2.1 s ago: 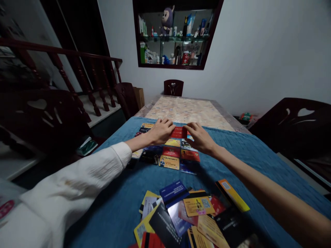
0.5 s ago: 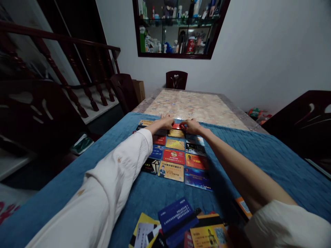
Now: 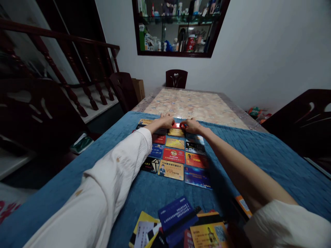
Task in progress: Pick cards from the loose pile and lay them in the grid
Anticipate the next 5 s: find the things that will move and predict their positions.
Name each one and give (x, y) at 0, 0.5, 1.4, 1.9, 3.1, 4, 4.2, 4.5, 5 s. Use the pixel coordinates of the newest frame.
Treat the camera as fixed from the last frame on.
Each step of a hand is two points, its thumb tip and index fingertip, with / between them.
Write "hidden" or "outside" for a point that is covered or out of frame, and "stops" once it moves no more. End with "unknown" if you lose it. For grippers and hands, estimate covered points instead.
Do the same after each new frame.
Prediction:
dark blue card: (177, 216) (177, 216) (177, 216) (177, 216) (177, 214) (173, 194) (173, 195) (174, 196) (172, 193)
left hand: (169, 127)/(172, 128) (169, 124)/(172, 125) (166, 144)/(168, 147) (167, 180)/(171, 180) (174, 231)/(172, 216) (156, 194)/(171, 188) (155, 194)/(172, 186) (158, 195)/(169, 186) (159, 188)/(167, 182)
right hand: (185, 129)/(180, 127) (186, 128)/(182, 124) (190, 142)/(188, 143) (192, 174)/(188, 173) (187, 218)/(181, 207) (193, 197)/(179, 188) (192, 198)/(180, 188) (193, 197)/(179, 187) (187, 201)/(179, 184)

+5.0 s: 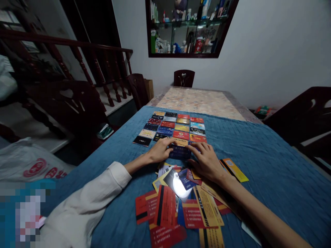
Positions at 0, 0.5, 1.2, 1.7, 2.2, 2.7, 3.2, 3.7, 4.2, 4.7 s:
dark blue card: (180, 152) (180, 152) (179, 146) (168, 132) (165, 128) (164, 130) (165, 131) stops
left hand: (171, 149)/(177, 146) (172, 149)/(178, 146) (171, 150)/(177, 139) (159, 136)/(165, 128) (157, 132)/(163, 127) (158, 133)/(162, 131) (159, 133)/(163, 129) (159, 133)/(163, 129) (164, 133)/(167, 131) (176, 144)/(179, 141)
right hand: (189, 157)/(185, 147) (191, 156)/(185, 144) (186, 152)/(184, 140) (175, 137)/(172, 128) (172, 134)/(170, 129) (172, 135)/(171, 132) (172, 135)/(171, 132) (172, 135)/(170, 131) (181, 133)/(179, 131) (201, 147)/(198, 145)

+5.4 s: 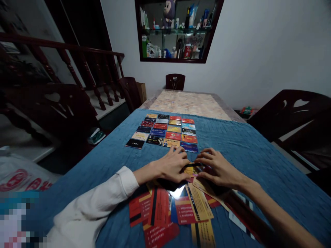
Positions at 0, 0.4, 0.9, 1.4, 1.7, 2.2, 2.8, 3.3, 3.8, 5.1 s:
gold card: (192, 169) (193, 170) (195, 170) (194, 167) (195, 163) (196, 157) (204, 154) (197, 162) (193, 163) (190, 159)
left hand: (192, 179)/(188, 167) (189, 177)/(186, 170) (191, 177)/(188, 172) (188, 167)/(186, 170) (187, 160)/(186, 165) (183, 157)/(185, 161) (184, 157)/(188, 159) (189, 162)/(193, 156) (186, 161)/(190, 159) (184, 165)/(188, 154)
right hand: (197, 173)/(192, 164) (199, 176)/(192, 165) (200, 176)/(195, 168) (201, 167)/(197, 168) (201, 165)/(198, 166) (203, 159)/(201, 161) (206, 150)/(202, 148) (195, 160)/(192, 158) (192, 160)/(191, 159) (199, 164)/(189, 151)

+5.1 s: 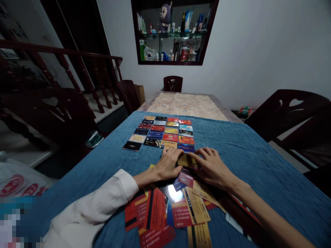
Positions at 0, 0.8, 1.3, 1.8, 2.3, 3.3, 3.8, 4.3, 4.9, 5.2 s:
gold card: (187, 161) (190, 154) (202, 132) (203, 121) stops
left hand: (181, 167)/(185, 156) (184, 163)/(186, 151) (195, 140)/(195, 135) (197, 128)/(197, 125) (194, 125)/(194, 124) (194, 125)/(194, 124) (194, 124)/(194, 124) (199, 129)/(203, 126) (206, 156)/(217, 154) (203, 163)/(217, 165)
right hand: (196, 166)/(186, 153) (199, 160)/(192, 150) (207, 139)/(202, 135) (208, 127)/(204, 126) (204, 125)/(201, 124) (200, 125)/(200, 124) (202, 125)/(200, 124) (209, 129)/(206, 126) (218, 145)/(215, 146) (222, 154)/(219, 156)

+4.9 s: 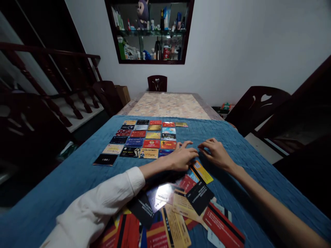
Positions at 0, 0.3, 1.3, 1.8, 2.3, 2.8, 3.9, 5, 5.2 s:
yellow and orange card: (202, 172) (202, 172) (199, 169) (199, 164) (198, 160) stops
left hand: (188, 163)/(199, 160) (185, 171)/(200, 171) (189, 171)/(190, 169) (189, 161)/(189, 165) (186, 156)/(193, 157) (186, 156)/(193, 156) (186, 160)/(192, 156) stops
right hand: (200, 148)/(197, 150) (203, 158)/(202, 160) (206, 178)/(201, 171) (207, 166)/(202, 168) (208, 161)/(202, 162) (209, 164)/(199, 156) (206, 164)/(199, 155) stops

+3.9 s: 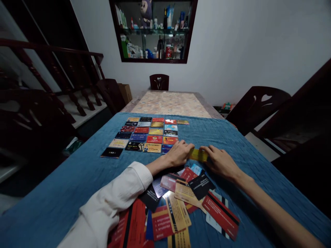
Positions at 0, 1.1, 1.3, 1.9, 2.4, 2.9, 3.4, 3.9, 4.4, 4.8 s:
yellow and orange card: (199, 155) (198, 155) (198, 155) (197, 154) (197, 153) (195, 148) (189, 129) (187, 129) stops
left hand: (187, 154)/(193, 151) (187, 156)/(191, 151) (187, 156)/(191, 151) (187, 157)/(191, 149) (188, 157)/(191, 148) (186, 151)/(188, 145) (181, 132)/(183, 129) (181, 132)/(182, 128) (178, 130)/(180, 128) (178, 130)/(180, 129)
right hand: (206, 159)/(199, 150) (205, 160)/(198, 149) (205, 160)/(198, 150) (204, 159)/(199, 149) (204, 157)/(200, 147) (202, 152)/(198, 143) (195, 133)/(192, 126) (193, 132)/(190, 127) (191, 131)/(188, 127) (190, 131)/(188, 127)

